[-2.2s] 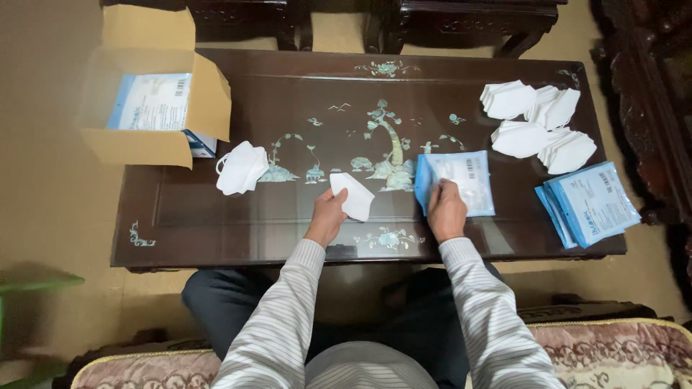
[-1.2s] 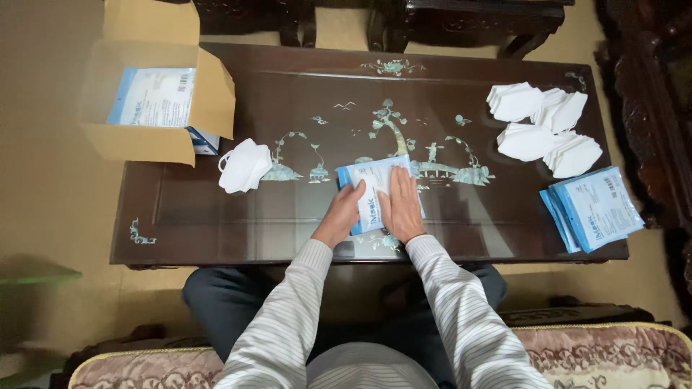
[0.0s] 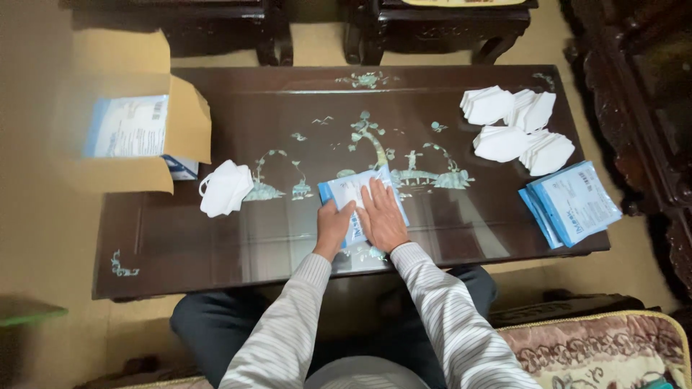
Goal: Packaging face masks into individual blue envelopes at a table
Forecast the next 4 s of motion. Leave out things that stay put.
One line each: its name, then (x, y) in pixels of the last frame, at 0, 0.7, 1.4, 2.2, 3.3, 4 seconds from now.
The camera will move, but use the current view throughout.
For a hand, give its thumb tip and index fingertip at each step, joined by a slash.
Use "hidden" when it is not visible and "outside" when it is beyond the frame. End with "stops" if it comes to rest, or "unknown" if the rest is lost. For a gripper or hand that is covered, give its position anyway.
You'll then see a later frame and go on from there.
blue mask envelope: (363, 205) (420, 192) (444, 189) stops
white folded face mask: (225, 187) (225, 187) (225, 184) (248, 178) (341, 186) (342, 187)
left hand: (355, 203)/(349, 204) (308, 203)/(303, 199) (222, 196)/(206, 194) (239, 189)/(235, 184) (338, 197)/(336, 197) (337, 199)/(335, 194)
right hand: (357, 209)/(361, 186) (412, 194)/(422, 177) (435, 189)/(445, 172) (437, 187)/(454, 168) (347, 192)/(350, 200) (346, 200)/(347, 201)

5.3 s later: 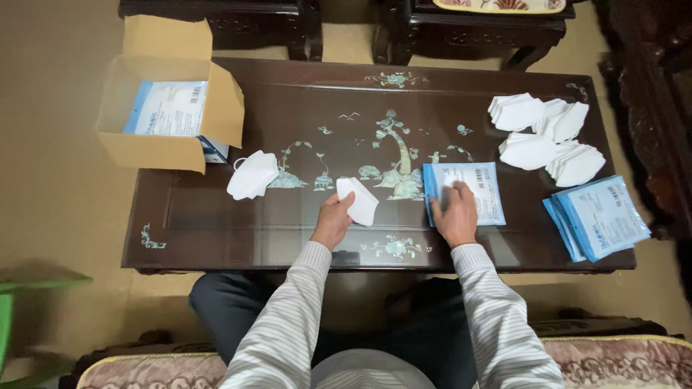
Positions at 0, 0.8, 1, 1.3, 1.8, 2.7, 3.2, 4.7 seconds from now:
blue mask envelope: (464, 194) (380, 193) (375, 198) (377, 197) (376, 198) (375, 199) (380, 199) (458, 194)
left hand: (356, 191)/(353, 190) (356, 195)/(356, 195) (340, 188)/(347, 194) (369, 184)/(368, 188) (366, 195)/(360, 200) (366, 192)/(360, 193) (326, 194)/(321, 190) (252, 185)/(232, 171)
right hand: (431, 200)/(446, 189) (364, 202)/(367, 200) (371, 194)/(381, 183) (377, 197)/(387, 175) (373, 200)/(380, 177) (369, 203)/(373, 181) (368, 204)/(378, 181) (452, 190)/(461, 176)

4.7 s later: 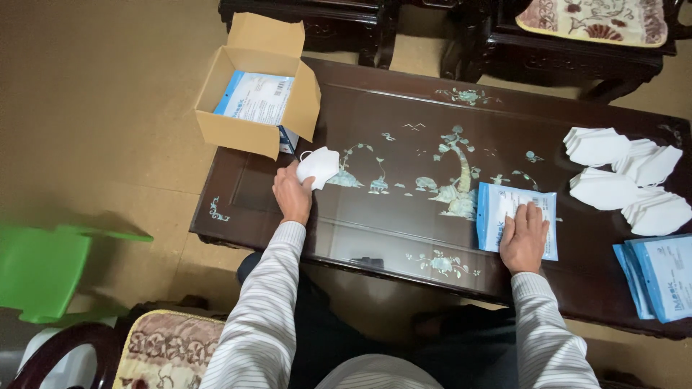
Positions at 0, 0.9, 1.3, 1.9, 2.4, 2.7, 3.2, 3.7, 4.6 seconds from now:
blue mask envelope: (517, 221) (517, 221) (517, 221) (517, 221) (517, 221) (517, 221) (517, 221) (514, 220) (437, 215)
white folded face mask: (318, 166) (405, 195) (413, 204) (409, 192) (409, 197) (411, 217) (404, 209) (405, 210) (406, 217)
left hand: (312, 178)/(296, 163) (394, 201)/(393, 196) (401, 204)/(397, 200) (405, 197)/(403, 200) (406, 206)/(405, 203) (403, 211)/(404, 207) (405, 201)/(400, 199) (404, 200)/(401, 201) (405, 213)/(401, 221)
right hand: (509, 217)/(521, 204) (504, 219)/(525, 205) (440, 201)/(445, 194) (413, 202)/(415, 207) (416, 208)/(415, 208) (433, 201)/(422, 203) (423, 205)/(428, 202) (476, 218)/(497, 210) (409, 229)/(417, 218)

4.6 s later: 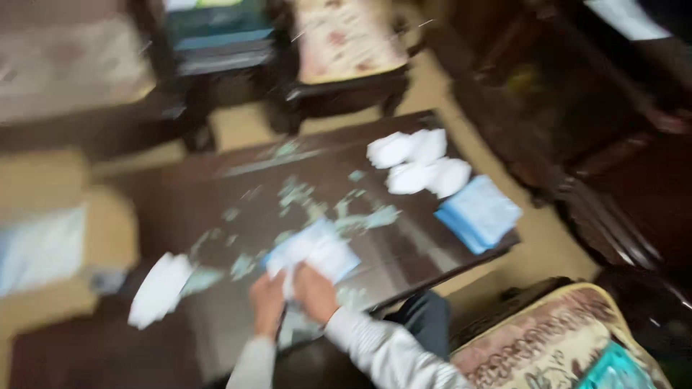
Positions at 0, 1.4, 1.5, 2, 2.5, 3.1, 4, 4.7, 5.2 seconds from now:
blue mask envelope: (311, 257) (311, 260) (311, 262) (309, 263) (312, 262) (368, 236) (352, 236) stops
white folded face mask: (160, 290) (160, 290) (160, 290) (160, 290) (160, 290) (160, 290) (170, 277) stops
left hand: (284, 272)/(284, 281) (299, 262)/(295, 260) (298, 263)/(295, 260) (295, 266)/(290, 258) (255, 264)/(244, 267) (266, 268)/(261, 266) (173, 289)/(148, 286) (175, 285)/(158, 282) (172, 288)/(146, 287)
right hand: (293, 284)/(297, 270) (307, 264)/(306, 239) (306, 264)/(305, 240) (301, 269)/(300, 246) (295, 269)/(297, 244) (364, 234)/(367, 236) (362, 234)/(365, 216) unknown

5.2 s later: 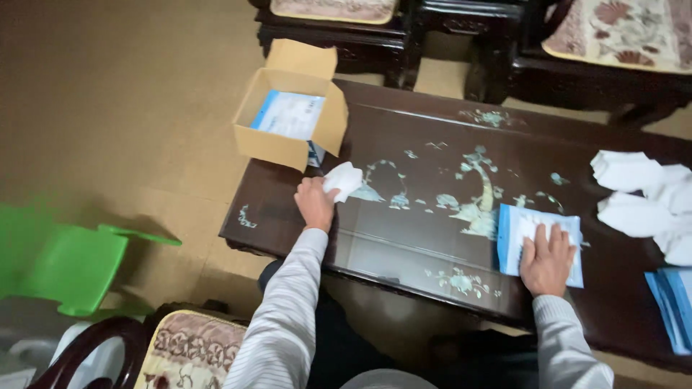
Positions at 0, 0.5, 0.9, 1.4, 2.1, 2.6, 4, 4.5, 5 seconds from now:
blue mask envelope: (540, 245) (540, 245) (540, 245) (540, 245) (540, 245) (538, 242) (463, 227) (465, 227) (469, 228)
white folded face mask: (343, 180) (426, 210) (444, 209) (438, 220) (433, 222) (434, 224) hidden hidden hidden
left hand: (338, 191)/(323, 181) (410, 209)/(400, 207) (433, 219)/(428, 221) (433, 227)/(433, 226) (429, 219)/(425, 218) (428, 220)/(426, 219) (459, 228)/(451, 229) (450, 227)/(443, 227) (415, 219)/(405, 211)
right hand: (527, 242)/(541, 226) (477, 220)/(476, 211) (441, 220)/(441, 226) (444, 228)/(441, 227) (487, 221)/(496, 213) (505, 240)/(514, 240) (457, 234)/(469, 213) (455, 235)/(463, 214) (446, 235)/(461, 214)

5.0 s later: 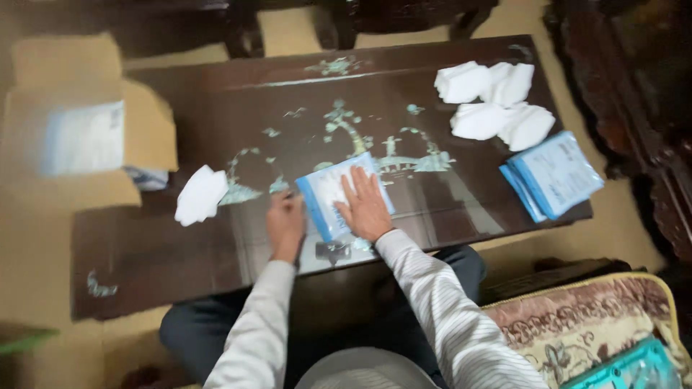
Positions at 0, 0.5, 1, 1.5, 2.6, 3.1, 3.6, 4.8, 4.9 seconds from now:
blue mask envelope: (345, 196) (401, 176) (411, 175) stops
white folded face mask: (201, 194) (201, 194) (201, 194) (208, 190) (313, 189) (316, 188) (310, 184) (315, 196) (315, 197)
left hand: (301, 199)/(290, 194) (294, 200)/(287, 196) (229, 195)/(222, 188) (205, 207)/(183, 196) (300, 193)/(297, 192) (302, 193)/(303, 191) (315, 198)/(312, 195) (312, 189)/(309, 188) (312, 190)/(309, 188)
right hand: (335, 204)/(341, 177) (394, 180)/(398, 161) (405, 173)/(412, 153) (404, 175)/(417, 154) (431, 202)/(439, 187) (319, 194)/(327, 201) (320, 195)/(321, 197) (382, 179)/(395, 168) (380, 185)/(394, 171)

